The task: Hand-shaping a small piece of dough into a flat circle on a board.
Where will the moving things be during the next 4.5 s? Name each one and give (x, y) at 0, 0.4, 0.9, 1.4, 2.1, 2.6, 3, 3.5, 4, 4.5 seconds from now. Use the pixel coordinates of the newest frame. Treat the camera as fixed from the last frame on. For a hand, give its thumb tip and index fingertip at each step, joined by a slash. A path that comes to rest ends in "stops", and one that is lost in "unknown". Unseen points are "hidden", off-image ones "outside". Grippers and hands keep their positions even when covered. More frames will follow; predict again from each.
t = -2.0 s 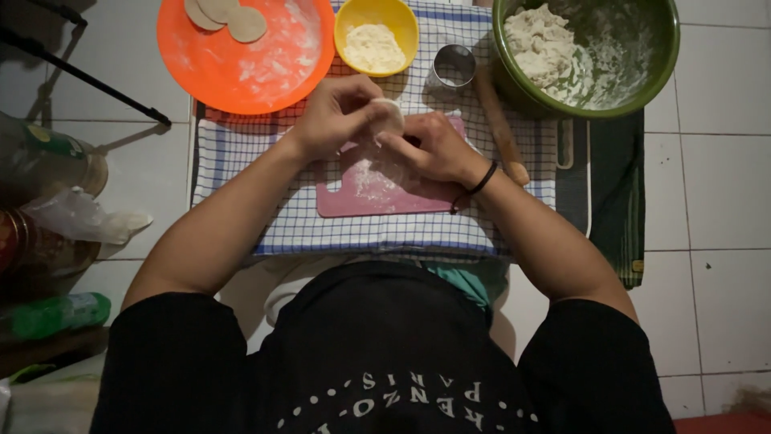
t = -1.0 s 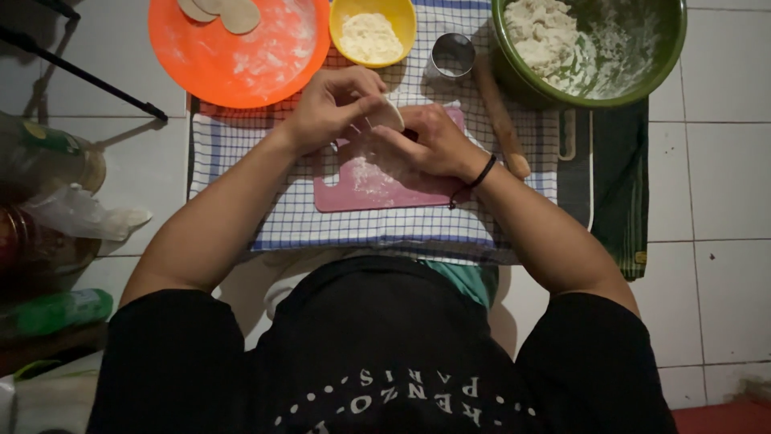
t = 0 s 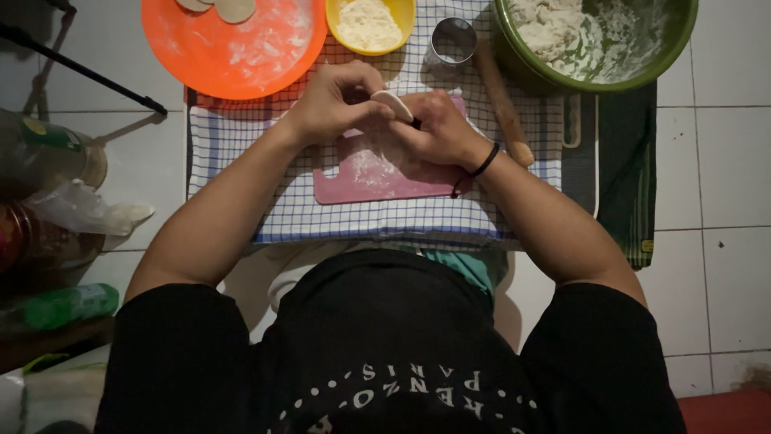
left hand: (385, 114)/(381, 104) (386, 110)/(379, 104) (387, 107)/(382, 98) (383, 105)/(384, 95) (380, 92)/(380, 90) (381, 97)/(381, 92) (381, 93)/(379, 91) (382, 96)/(380, 95) stops
right hand: (391, 129)/(392, 131) (387, 123)/(384, 123) (387, 122)/(391, 124) (389, 116)/(389, 117) (388, 113)/(393, 110) (389, 112)/(393, 114) (388, 104)/(389, 103) stops

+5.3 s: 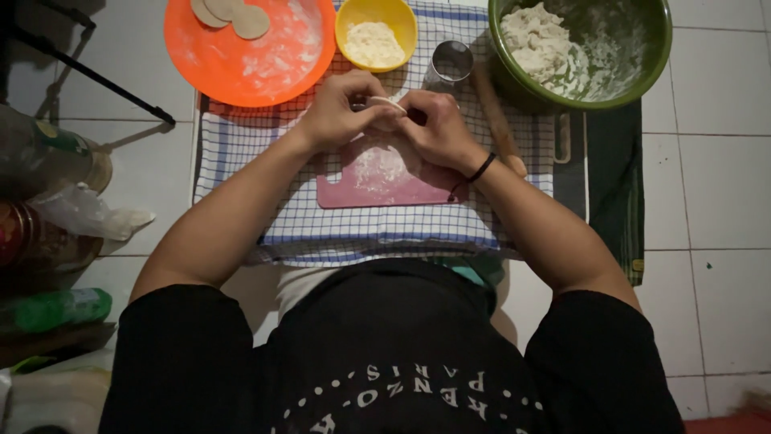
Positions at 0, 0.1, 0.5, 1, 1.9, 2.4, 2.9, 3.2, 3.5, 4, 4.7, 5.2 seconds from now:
left hand: (394, 115)/(385, 110) (395, 114)/(382, 111) (392, 116)/(391, 99) (386, 106)/(384, 101) (388, 114)/(389, 106) (391, 112)/(389, 108) (392, 118)/(391, 109) (393, 120)/(388, 113) (392, 115)/(391, 113) (387, 101)/(389, 100) (387, 104)/(388, 106) (387, 108)/(391, 107)
right hand: (391, 121)/(396, 120) (390, 122)/(397, 120) (393, 131)/(402, 135) (385, 128)/(397, 143) (388, 131)/(394, 140) (391, 130)/(407, 141) (393, 133)/(405, 142) (390, 134)/(398, 139) (391, 133)/(395, 138) (392, 118)/(393, 128) (391, 120)/(405, 139) (390, 121)/(398, 136)

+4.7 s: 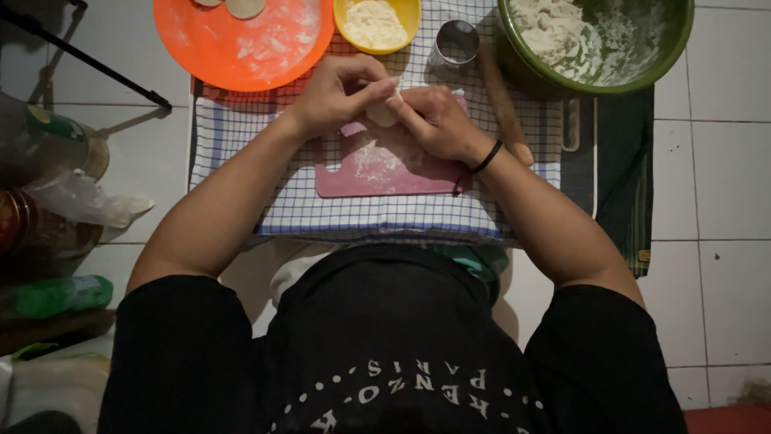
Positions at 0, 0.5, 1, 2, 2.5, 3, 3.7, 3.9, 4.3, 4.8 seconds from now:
left hand: (389, 90)/(390, 92) (389, 94)/(393, 93) (389, 101)/(391, 99) (398, 105)/(389, 107) (393, 106)/(380, 110) (391, 98)/(386, 84) (390, 117)/(377, 112) (389, 109)/(377, 109) (383, 103)/(376, 104) (388, 105)/(378, 102)
right hand: (393, 107)/(407, 127) (391, 107)/(400, 124) (394, 107)/(403, 135) (392, 118)/(418, 130) (389, 117)/(405, 134) (389, 114)/(402, 130) (387, 123)/(407, 136) stops

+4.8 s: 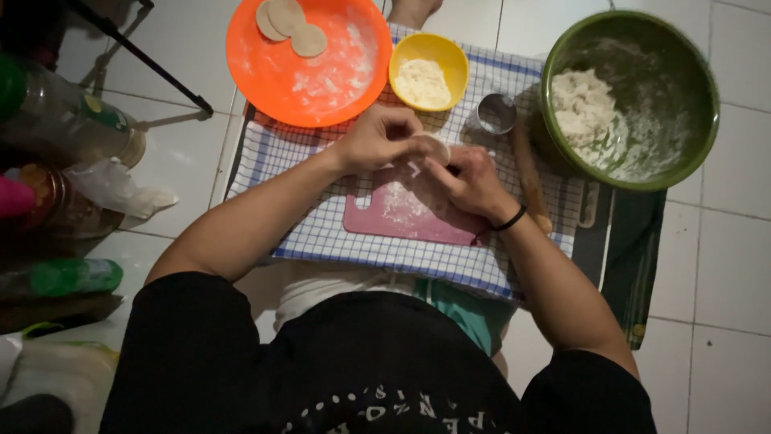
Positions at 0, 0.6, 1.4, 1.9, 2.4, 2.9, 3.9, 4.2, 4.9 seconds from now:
left hand: (431, 150)/(421, 145) (428, 137)/(424, 146) (433, 150)/(429, 148) (428, 146)/(427, 146) (430, 150)/(430, 147) (438, 130)/(442, 126) (431, 125)/(437, 119) (436, 138)/(437, 131) (434, 130)/(429, 135)
right hand: (423, 164)/(440, 181) (442, 149)/(435, 154) (428, 162)/(441, 178) (424, 161)/(444, 184) (425, 159)/(443, 180) (431, 151)/(451, 177) (430, 153)/(432, 155) (432, 159)/(437, 160) (432, 151)/(443, 170)

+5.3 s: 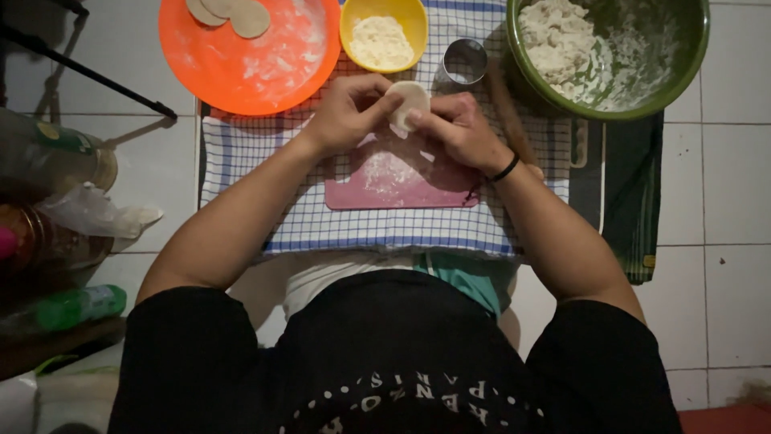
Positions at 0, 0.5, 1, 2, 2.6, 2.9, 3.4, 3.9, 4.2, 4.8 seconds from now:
small flat dough circle: (407, 105) (408, 102) (407, 114) (409, 132) (408, 118) (403, 126) (404, 130) (404, 116) (405, 108) (405, 106)
left hand: (398, 102)/(403, 103) (403, 114)/(403, 113) (399, 106)/(398, 122) (404, 114)/(410, 109) (409, 112)/(416, 92) (406, 111)/(410, 104) (401, 111)/(405, 107) (395, 111)/(399, 94) (397, 126)/(407, 84) (396, 110)/(406, 80)
right hand: (416, 119)/(415, 132) (422, 107)/(425, 130) (415, 109)/(438, 141) (406, 120)/(424, 144) (412, 107)/(430, 136) (406, 116)/(426, 144) (403, 117)/(424, 140) (412, 121)/(410, 133) stops

